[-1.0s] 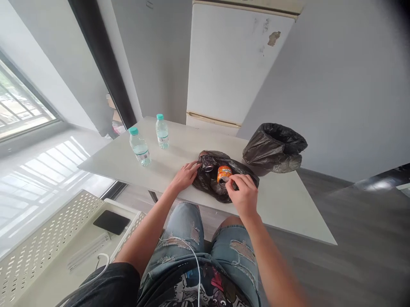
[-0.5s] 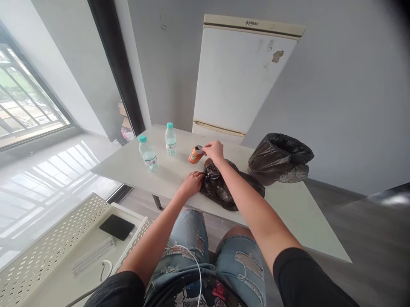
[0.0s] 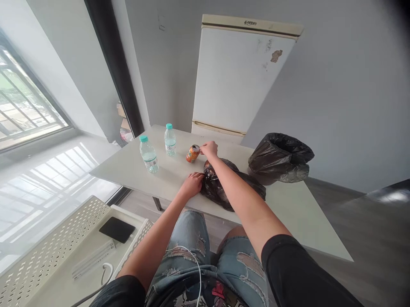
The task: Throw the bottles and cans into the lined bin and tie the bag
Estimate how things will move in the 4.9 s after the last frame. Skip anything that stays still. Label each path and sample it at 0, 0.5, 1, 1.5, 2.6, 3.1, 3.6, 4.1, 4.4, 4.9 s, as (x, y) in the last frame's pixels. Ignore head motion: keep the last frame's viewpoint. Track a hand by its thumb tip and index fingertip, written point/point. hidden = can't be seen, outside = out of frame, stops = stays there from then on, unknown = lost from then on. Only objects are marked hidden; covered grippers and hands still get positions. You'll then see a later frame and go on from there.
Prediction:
orange soda can: hidden hidden hidden (215, 172) (236, 195) (178, 170) (182, 167) stops
loose black plastic bag: (227, 187) (230, 185) (230, 181) (229, 181) (228, 183) (228, 185) (227, 188) (227, 190) (220, 209) (220, 217)
right hand: (202, 150)/(201, 149) (222, 167)/(219, 168) (222, 177)/(218, 173) (210, 174)/(218, 163) (228, 207)/(228, 194) (178, 183)/(185, 167) (190, 179)/(193, 167) (259, 204)/(256, 204) (249, 260)/(235, 244) (256, 206)/(252, 204)

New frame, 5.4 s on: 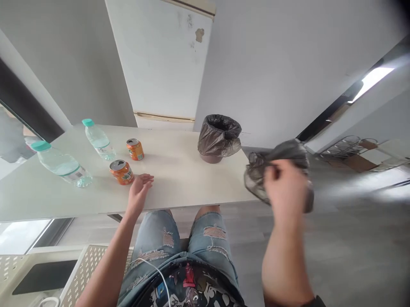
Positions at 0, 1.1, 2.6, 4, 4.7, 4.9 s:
loose black plastic bag: (279, 173) hidden (194, 174) (192, 182) (186, 185) (186, 184)
left hand: (153, 181)/(151, 177) (160, 179)/(163, 172) (173, 173)/(169, 164) (171, 182)/(174, 175) (176, 190)/(180, 181) (172, 211)/(179, 195)

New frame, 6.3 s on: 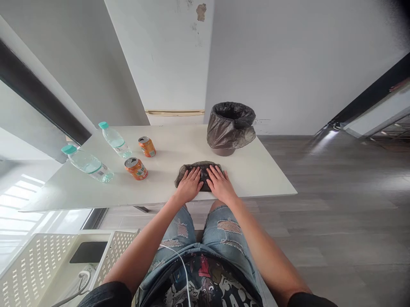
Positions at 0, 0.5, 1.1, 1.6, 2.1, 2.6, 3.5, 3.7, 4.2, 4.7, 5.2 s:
left hand: (202, 181)/(202, 171) (208, 179)/(209, 165) (205, 175)/(205, 164) (201, 171)/(200, 159) (209, 178)/(210, 166) (213, 197)/(213, 186) (190, 183)/(189, 186) (189, 178)/(188, 173) (206, 183)/(206, 170) stops
right hand: (208, 179)/(207, 169) (215, 177)/(213, 164) (212, 178)/(211, 167) (213, 178)/(212, 167) (212, 178)/(212, 168) (218, 188)/(211, 185) (218, 187)/(214, 187) (219, 181)/(221, 175) (209, 183)/(205, 171) stops

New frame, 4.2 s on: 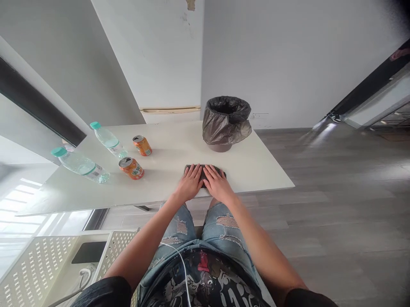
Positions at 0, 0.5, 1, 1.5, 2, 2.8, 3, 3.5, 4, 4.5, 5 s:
loose black plastic bag: (203, 175) (204, 174) (204, 174) (204, 174) (204, 174) (205, 178) (204, 184) (208, 190) (204, 191) (214, 187) (257, 166)
left hand: (203, 180)/(203, 167) (203, 180)/(203, 168) (204, 180)/(204, 167) (204, 180)/(204, 167) (204, 180)/(204, 167) (177, 172)/(182, 170) (170, 173)/(172, 171) (198, 186)/(200, 183) (188, 172)/(199, 174) (203, 186)/(199, 172) (185, 177)/(185, 176)
right hand: (206, 180)/(202, 168) (207, 176)/(204, 166) (207, 177)/(204, 166) (207, 177)/(204, 167) (207, 177)/(204, 167) (193, 197)/(194, 184) (204, 194)/(197, 191) (215, 176)/(211, 175) (220, 186)/(210, 189) (221, 183)/(222, 176) (263, 161)/(271, 150)

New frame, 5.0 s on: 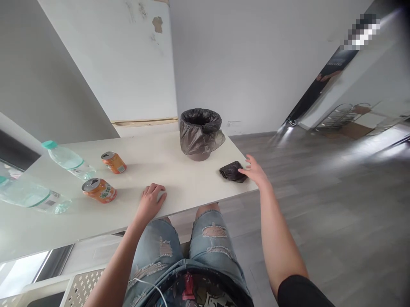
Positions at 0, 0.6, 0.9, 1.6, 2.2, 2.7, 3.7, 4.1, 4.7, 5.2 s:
loose black plastic bag: (233, 172) (243, 173) stops
small bin with black liner: (201, 133) (201, 133) (201, 133) (201, 133) (201, 133) (201, 133) (196, 135) (177, 148) (159, 155) (159, 155)
left hand: (165, 193)/(165, 191) (164, 193)/(165, 191) (162, 191)/(157, 181) (162, 193)/(156, 182) (162, 193)/(156, 182) (162, 192)/(156, 182) (161, 192)/(156, 182) (161, 191)/(154, 181) (160, 191)/(151, 183) (156, 193)/(158, 188)
right hand: (239, 167)/(244, 155) (235, 171)/(238, 164) (204, 181)/(201, 179) (180, 196)/(179, 183) unknown

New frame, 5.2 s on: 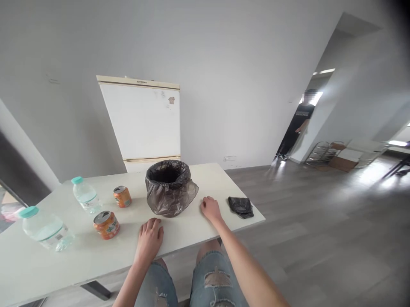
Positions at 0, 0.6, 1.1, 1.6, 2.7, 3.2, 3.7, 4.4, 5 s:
orange soda can: (107, 225) (107, 225) (107, 225) (107, 225) (107, 225) (107, 225) (107, 225) (107, 225) (109, 217)
clear bottle with teal cap: (47, 230) (47, 230) (50, 229) (140, 167) (184, 178) stops
clear bottle with teal cap: (88, 198) (88, 198) (88, 198) (88, 198) (88, 198) (87, 198) (87, 180) (177, 176) (177, 176)
left hand: (160, 227)/(162, 222) (85, 249)/(97, 247) (68, 208)/(45, 201) (139, 170)/(112, 156) (76, 203)/(50, 195) (92, 189)/(85, 183) (94, 177)/(76, 171) (144, 168)/(138, 161) (119, 209)/(110, 205)

